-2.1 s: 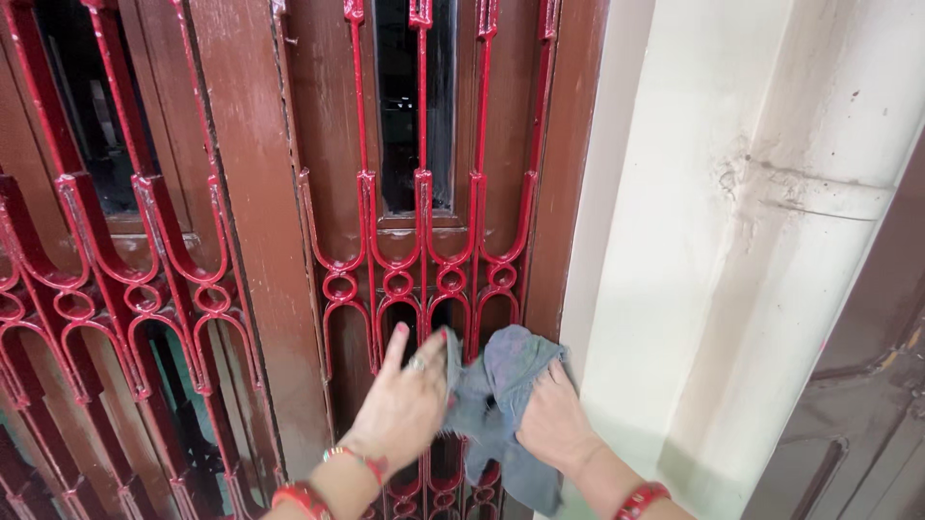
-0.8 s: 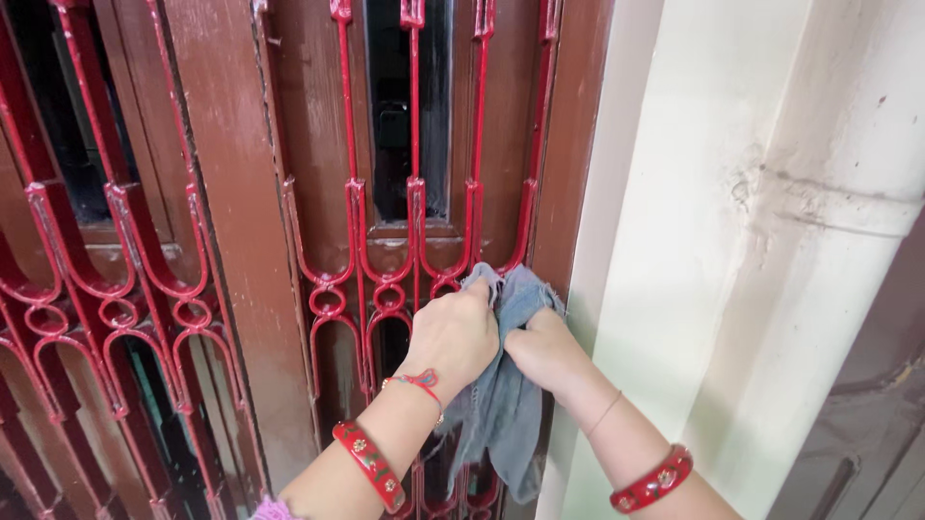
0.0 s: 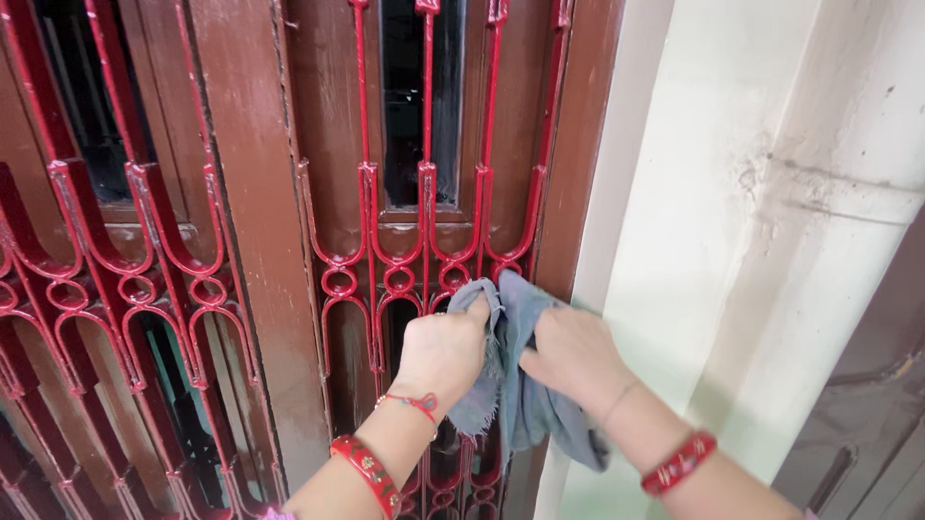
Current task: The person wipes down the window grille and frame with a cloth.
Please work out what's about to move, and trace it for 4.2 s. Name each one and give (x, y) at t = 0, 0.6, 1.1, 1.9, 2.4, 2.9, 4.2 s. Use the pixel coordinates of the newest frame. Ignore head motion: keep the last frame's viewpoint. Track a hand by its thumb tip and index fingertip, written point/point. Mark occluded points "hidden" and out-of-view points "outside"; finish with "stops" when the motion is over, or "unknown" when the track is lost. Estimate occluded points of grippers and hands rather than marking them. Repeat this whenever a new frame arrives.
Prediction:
grey-blue cloth: (509, 361) (523, 371) (510, 371) (515, 368) (505, 364) (513, 308) (493, 206)
left hand: (472, 329)/(476, 310) (485, 323)/(478, 299) (492, 338)/(481, 302) (481, 319)/(476, 303) (478, 329)/(476, 324) (498, 264)/(466, 227) (492, 174)/(467, 122)
right hand: (524, 343)/(533, 322) (537, 341)/(521, 314) (505, 359)/(500, 324) (527, 342)/(537, 341) (516, 317)/(515, 295) (546, 267)/(556, 269) (516, 178)/(527, 148)

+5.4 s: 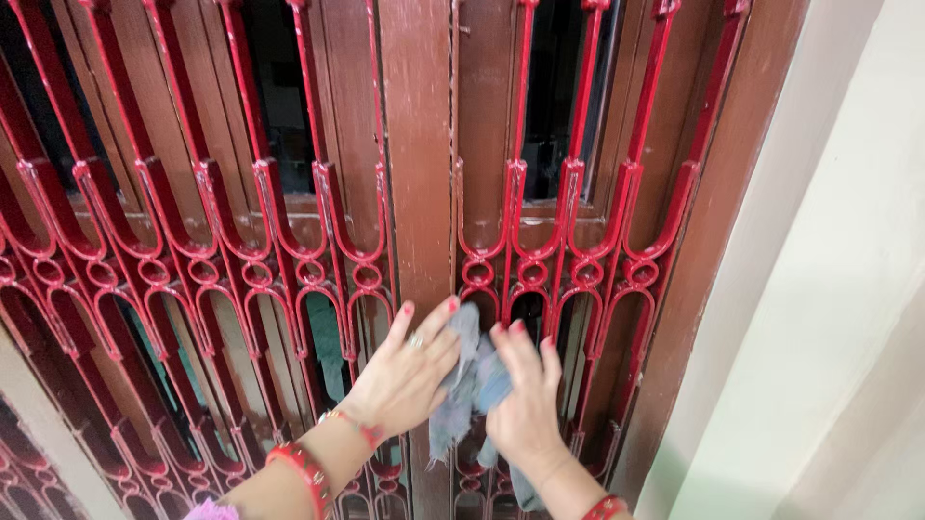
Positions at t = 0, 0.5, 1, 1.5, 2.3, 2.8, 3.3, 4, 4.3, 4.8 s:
grey-blue cloth: (476, 387) (477, 365) (480, 349) (509, 300) (435, 350) (442, 453) (445, 371) (483, 488) (503, 409) (509, 464)
left hand: (439, 390)/(450, 346) (460, 342)/(449, 328) (462, 311)/(453, 299) (469, 288)/(464, 269) (400, 391)/(406, 379) (420, 460)/(418, 447) (398, 386)/(410, 377) (461, 481)/(461, 474) (464, 426)/(478, 408) (482, 482)/(493, 480)
right hand: (502, 393)/(497, 344) (497, 350)/(503, 307) (497, 328)/(497, 289) (553, 243)/(582, 212) (429, 334)/(438, 322) (443, 454)/(444, 438) (470, 309)/(486, 292) (481, 495)/(495, 463) (534, 404)/(552, 365) (514, 496)/(514, 484)

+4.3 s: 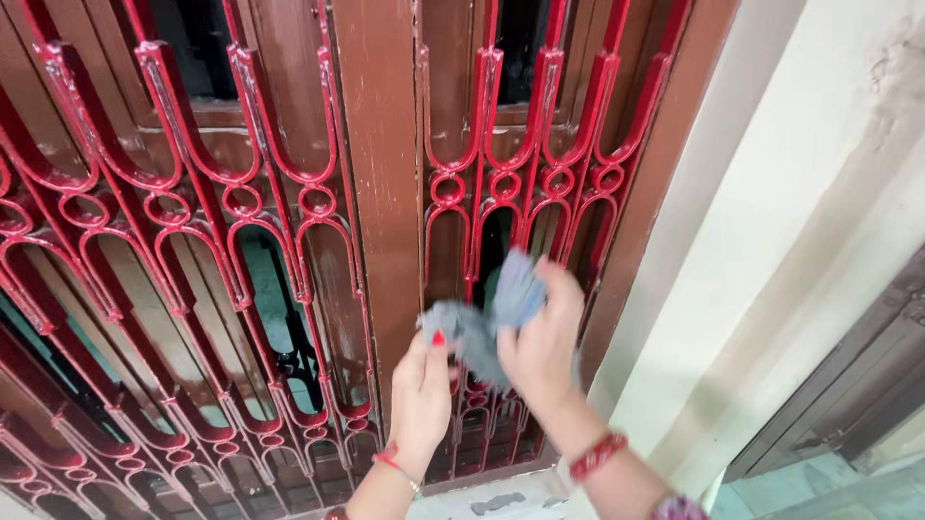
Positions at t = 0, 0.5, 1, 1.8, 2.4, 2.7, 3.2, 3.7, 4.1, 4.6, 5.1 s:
grey-blue cloth: (480, 325) (478, 380) (495, 418) (563, 308) (554, 347) (561, 398) (536, 392) (544, 449) (540, 404) (538, 389) (467, 414)
left hand: (441, 348)/(450, 329) (459, 399)/(466, 396) (469, 398)/(465, 394) (541, 314)/(529, 289) (550, 349)/(536, 329) (541, 348)/(535, 340) (518, 380)/(512, 389) (501, 416)/(511, 427) (511, 363)/(523, 361) (536, 389)/(526, 380) (431, 417)/(440, 415)
right hand: (510, 316)/(528, 275) (484, 407)/(483, 397) (503, 415)/(515, 387) (576, 302)/(587, 287) (564, 347)/(568, 324) (567, 380)/(563, 340) (554, 403)/(554, 385) (556, 447)/(561, 408) (536, 397)/(546, 372) (537, 412)/(547, 388) (487, 375)/(478, 361)

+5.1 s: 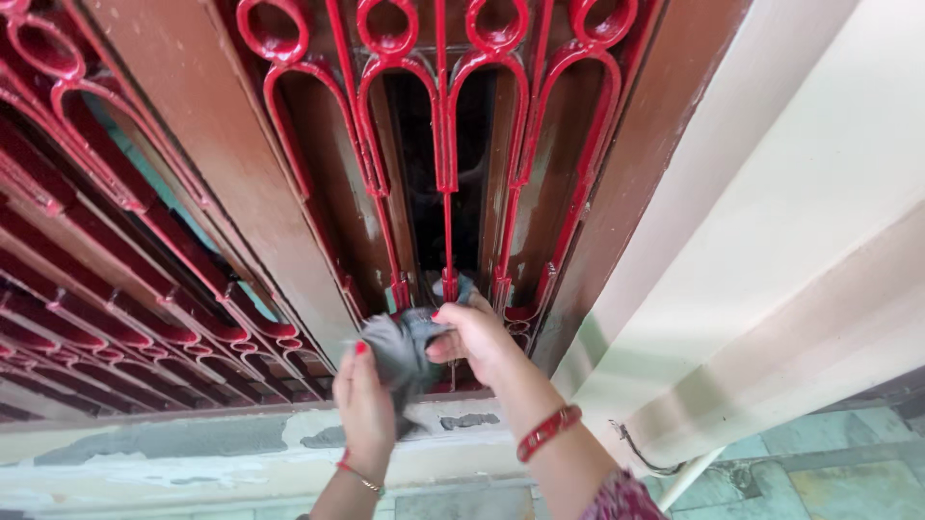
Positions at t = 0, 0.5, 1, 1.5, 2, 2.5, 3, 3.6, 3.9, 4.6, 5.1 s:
grey-blue cloth: (408, 347) (413, 362) (379, 358) (343, 312) (344, 340) (410, 247) (475, 373) (499, 405) (473, 386) (420, 404) (380, 418)
left hand: (365, 345)/(379, 343) (336, 363)/(355, 359) (311, 363)/(336, 357) (258, 331)/(284, 307) (300, 348)/(323, 339) (372, 303)/(377, 269) (442, 393)/(441, 367) (471, 379)/(461, 382) (425, 374)/(434, 388) (388, 429)/(411, 430) (342, 419)/(362, 431)
right hand: (434, 306)/(434, 285) (445, 351)/(447, 332) (431, 360)/(442, 343) (375, 295)/(378, 281) (367, 349)/(388, 332) (426, 233)/(420, 184) (487, 377)/(502, 334) (500, 377)/(522, 354) (485, 365)/(510, 350) (437, 388)/(447, 354) (391, 382)/(406, 370)

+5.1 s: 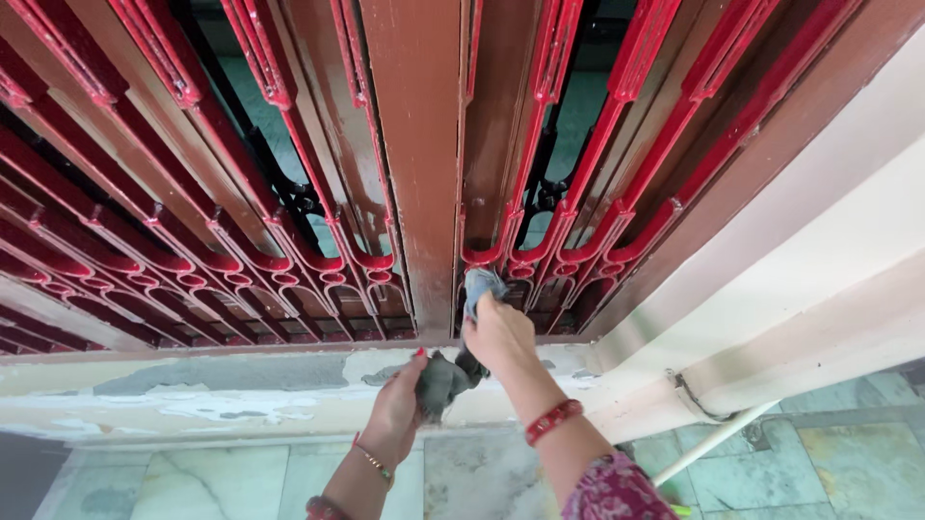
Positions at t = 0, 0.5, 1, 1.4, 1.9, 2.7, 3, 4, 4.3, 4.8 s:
grey-blue cloth: (458, 354) (459, 283) (477, 291) (478, 291) (477, 296) (492, 292) (526, 320) (514, 302) (504, 306) (545, 326)
left hand: (422, 354)/(440, 365) (457, 297)/(457, 292) (464, 296)/(461, 287) (458, 298)/(460, 290) (457, 314)/(454, 303) (473, 299)/(474, 302) (524, 284)/(521, 281) (503, 319)/(499, 300) (488, 311)/(484, 316) (540, 298)/(539, 303)
right hand: (468, 319)/(482, 309) (460, 316)/(466, 274) (464, 320)/(475, 304) (463, 309)/(471, 280) (466, 323)/(482, 316) (489, 308)/(512, 299) (533, 305)/(532, 274) (511, 325)/(525, 303) (501, 326)/(520, 310) (550, 319)/(564, 301)

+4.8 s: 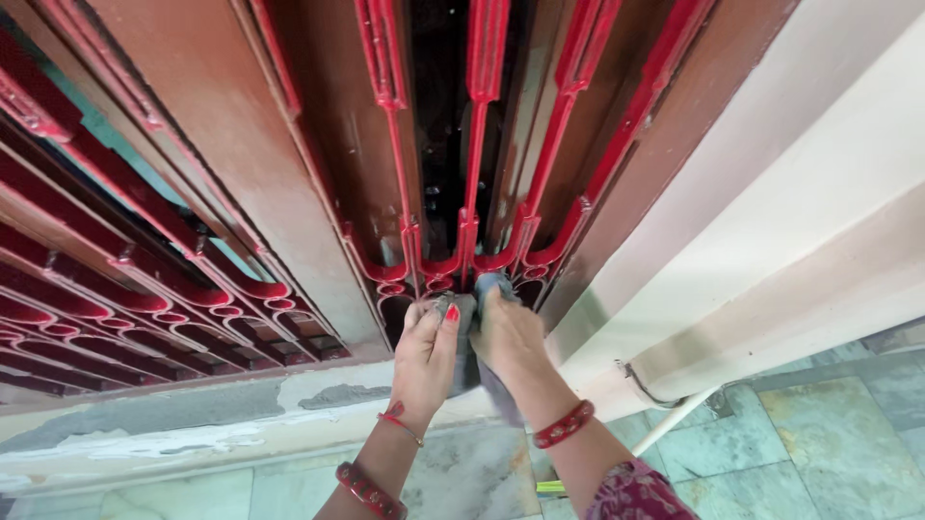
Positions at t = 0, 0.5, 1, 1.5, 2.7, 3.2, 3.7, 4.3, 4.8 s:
grey-blue cloth: (471, 335) (490, 286) (487, 310) (514, 316) (525, 287) (526, 296) (541, 282) (519, 283) (495, 277)
left hand: (454, 310)/(456, 314) (474, 300)/(473, 292) (473, 317)/(467, 291) (491, 317)/(495, 321) (518, 322)/(510, 287) (507, 309)/(510, 298) (521, 287)/(514, 279) (508, 295)/(496, 252) (441, 315)/(448, 275)
right hand: (482, 323)/(496, 303) (489, 312)/(484, 284) (489, 321)/(496, 290) (519, 308)/(539, 299) (524, 317)/(544, 306) (527, 307)/(519, 283) (559, 272)/(594, 242) (544, 291)/(548, 272) (532, 290)/(526, 257)

